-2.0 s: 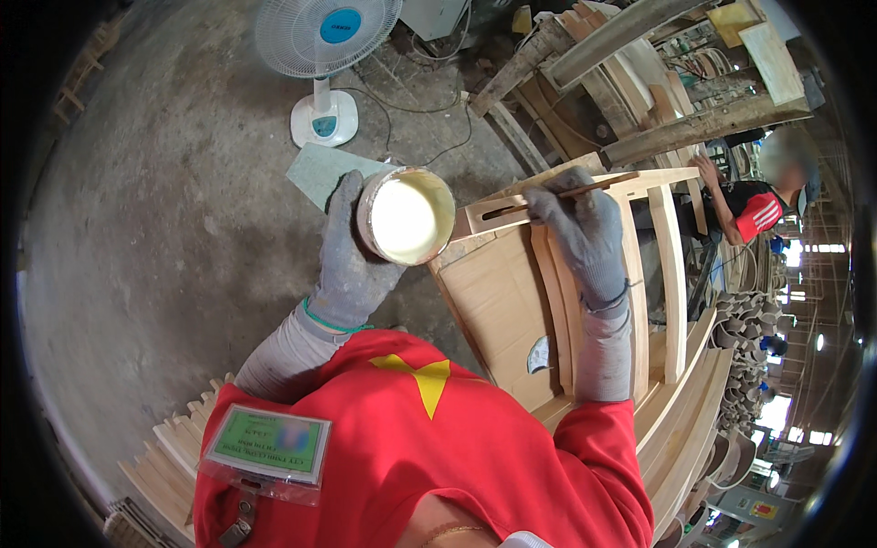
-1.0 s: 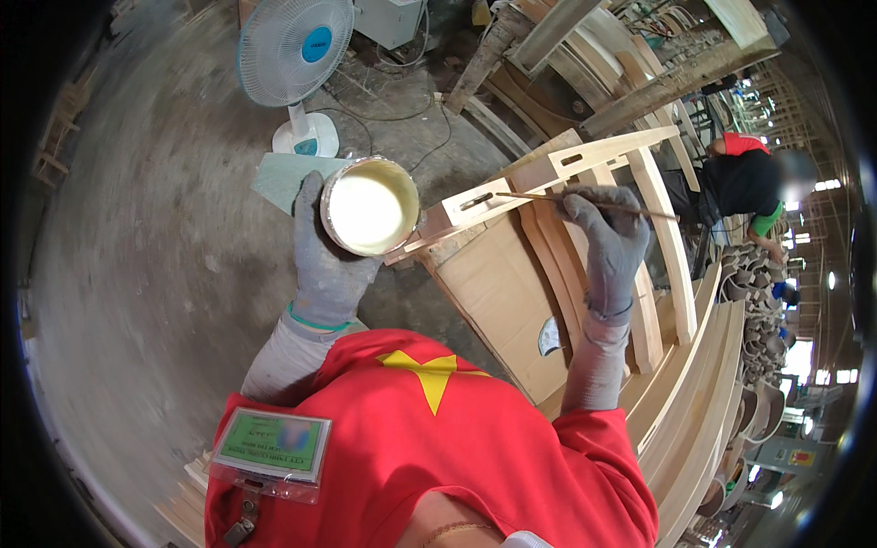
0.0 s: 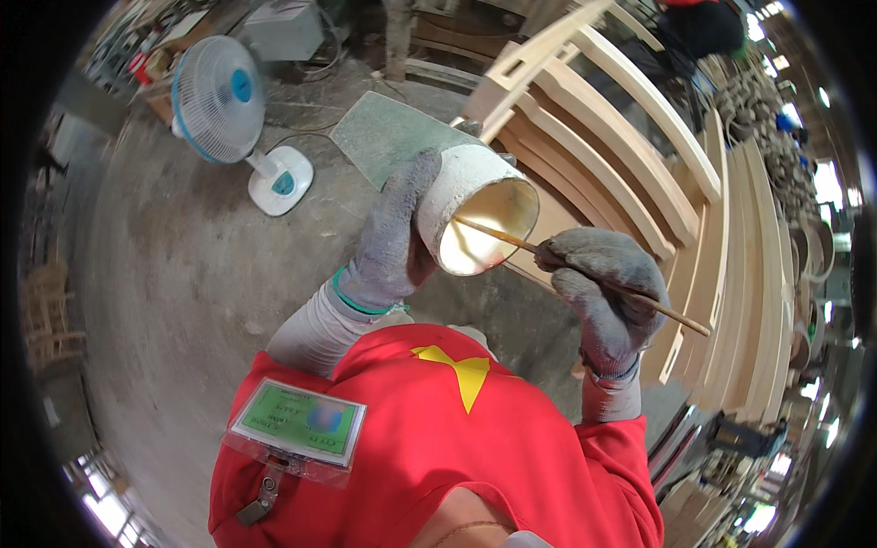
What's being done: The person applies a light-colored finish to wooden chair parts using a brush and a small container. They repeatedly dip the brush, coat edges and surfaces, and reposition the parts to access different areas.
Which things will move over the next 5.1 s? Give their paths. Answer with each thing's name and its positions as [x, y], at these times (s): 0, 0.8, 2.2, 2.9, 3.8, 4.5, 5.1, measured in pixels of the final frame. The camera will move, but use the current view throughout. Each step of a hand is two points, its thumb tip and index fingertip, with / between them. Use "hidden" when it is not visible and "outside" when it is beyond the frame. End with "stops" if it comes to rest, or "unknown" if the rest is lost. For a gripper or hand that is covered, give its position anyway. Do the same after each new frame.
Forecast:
small white container of glue with flat grey-green plate: [476, 210] [662, 308] [650, 268] [662, 258] [660, 249] [661, 255] [651, 290]
thin wooden-handled brush: [581, 273] [688, 397] [703, 408] [711, 384] [704, 375] [707, 366] [694, 417]
left hand: [411, 158]/[467, 153] [649, 266]/[668, 250] [653, 236]/[662, 240] [661, 269]/[672, 232] [663, 223]/[672, 226] [654, 274]/[678, 236] [657, 249]/[669, 267]
right hand: [573, 286]/[582, 260] [690, 401]/[698, 398] [700, 391]/[697, 394] [705, 368]/[704, 369] [694, 367]/[693, 363] [700, 359]/[697, 359] [686, 414]/[692, 410]

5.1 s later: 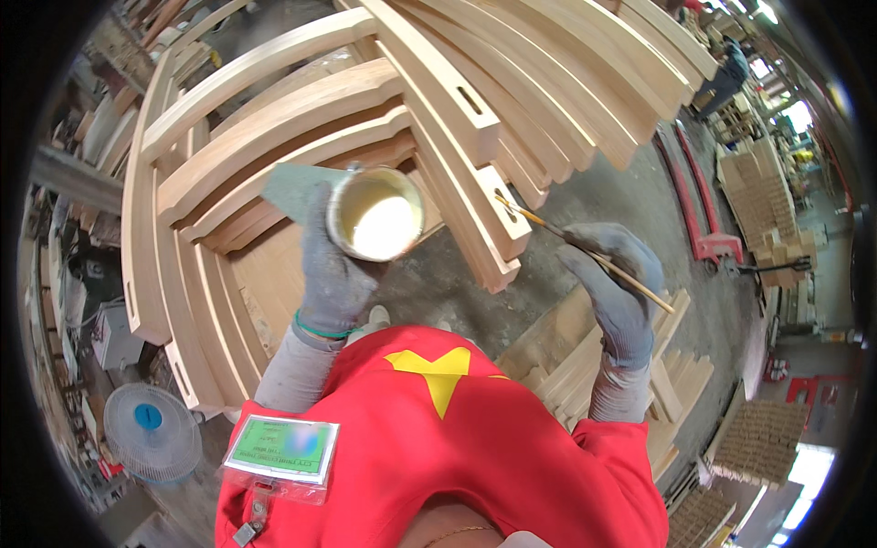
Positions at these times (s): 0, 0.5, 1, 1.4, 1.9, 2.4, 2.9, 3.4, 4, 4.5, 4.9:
small white container of glue with flat grey-green plate: [374, 215] [392, 267] [340, 312] [365, 337] [315, 377] [268, 444] [255, 491] [254, 501] [264, 517] [247, 480] [237, 478]
thin wooden-handled brush: [584, 249] [520, 269] [575, 248] hidden hidden hidden hidden hidden hidden hidden hidden
left hand: [320, 193]/[363, 171] [333, 236]/[392, 217] [291, 313]/[332, 277] [315, 342]/[342, 305] [273, 390]/[288, 359] [239, 459]/[243, 435] [236, 506]/[229, 485] [242, 517]/[231, 499] [259, 531]/[243, 503] [236, 493]/[225, 471] [253, 473]/[218, 468]
right hand: [567, 261]/[573, 244] [511, 290]/[510, 271] [551, 260]/[561, 222] [487, 244]/[501, 217] [488, 238]/[506, 207] [340, 302]/[348, 254] [300, 333]/[305, 293] [300, 321]/[308, 290] [495, 212]/[494, 204] [499, 224]/[502, 212] [495, 230]/[497, 217]

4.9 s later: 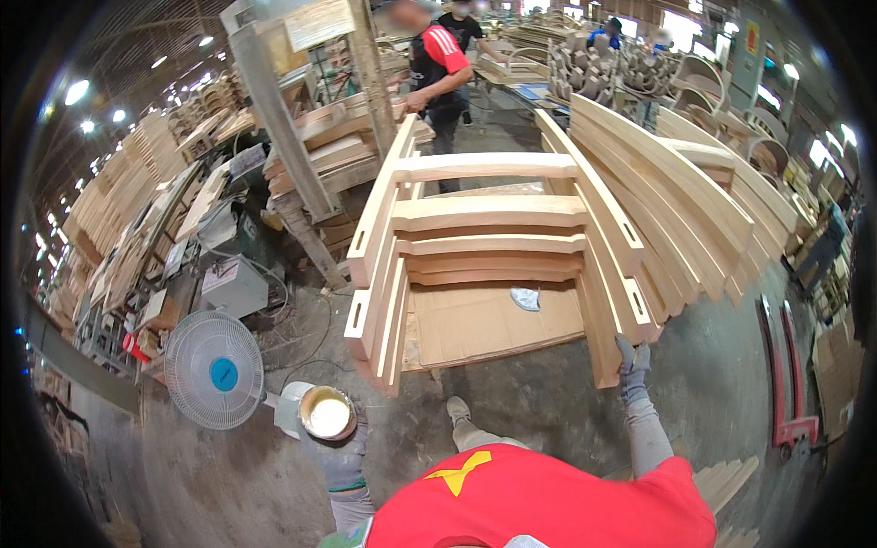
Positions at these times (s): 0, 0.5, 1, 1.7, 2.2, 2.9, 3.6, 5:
left hand: [351, 417]/[315, 397] [341, 421]/[306, 401] [329, 419]/[314, 398] [333, 418]/[316, 397] [360, 418]/[321, 396] [364, 416]/[323, 396] [358, 416]/[318, 392] [337, 424]/[303, 404]

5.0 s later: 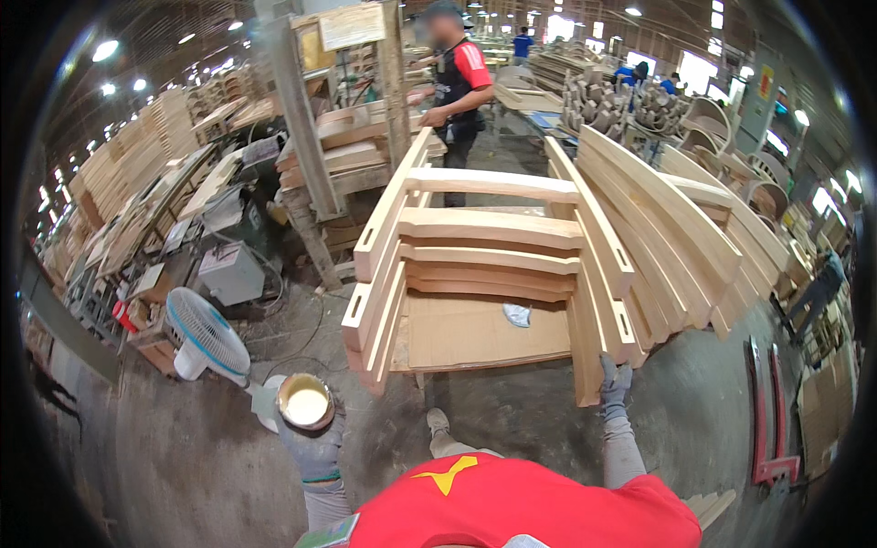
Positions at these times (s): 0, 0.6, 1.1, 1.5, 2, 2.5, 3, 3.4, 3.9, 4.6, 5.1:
left hand: [324, 408]/[294, 384] [277, 407]/[291, 385] stops

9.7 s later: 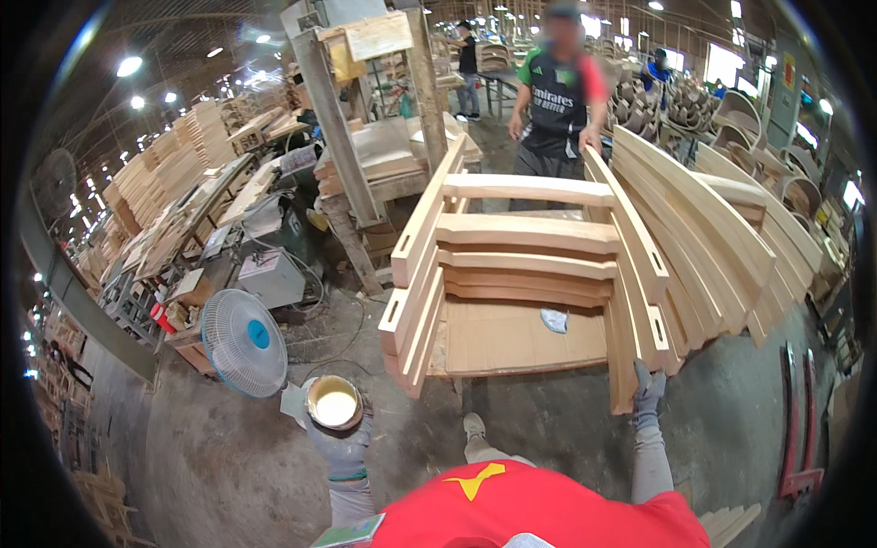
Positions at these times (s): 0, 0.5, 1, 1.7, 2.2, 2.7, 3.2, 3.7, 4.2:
small white container of glue with flat grey-green plate: [334, 403] [349, 398] [349, 392] [355, 366] [364, 334] [346, 331] [374, 377] [351, 374] [352, 365]
thin wooden-handled brush: hidden hidden hidden hidden [670, 365] [648, 319] [425, 361] [429, 357] [431, 367]
left hand: [313, 404]/[320, 385] [320, 396]/[338, 378] [318, 392]/[337, 370] [358, 367]/[342, 345] [332, 328]/[357, 311] [311, 333]/[346, 312] [325, 373]/[353, 351] [307, 390]/[326, 359] [315, 387]/[326, 358]
right hand: [636, 365]/[650, 355] [645, 369]/[644, 359] [646, 370]/[643, 361] [650, 373]/[667, 360] [653, 350]/[660, 348] [639, 290]/[622, 273] [419, 375]/[407, 361] [437, 349]/[431, 342] [430, 371]/[429, 362]

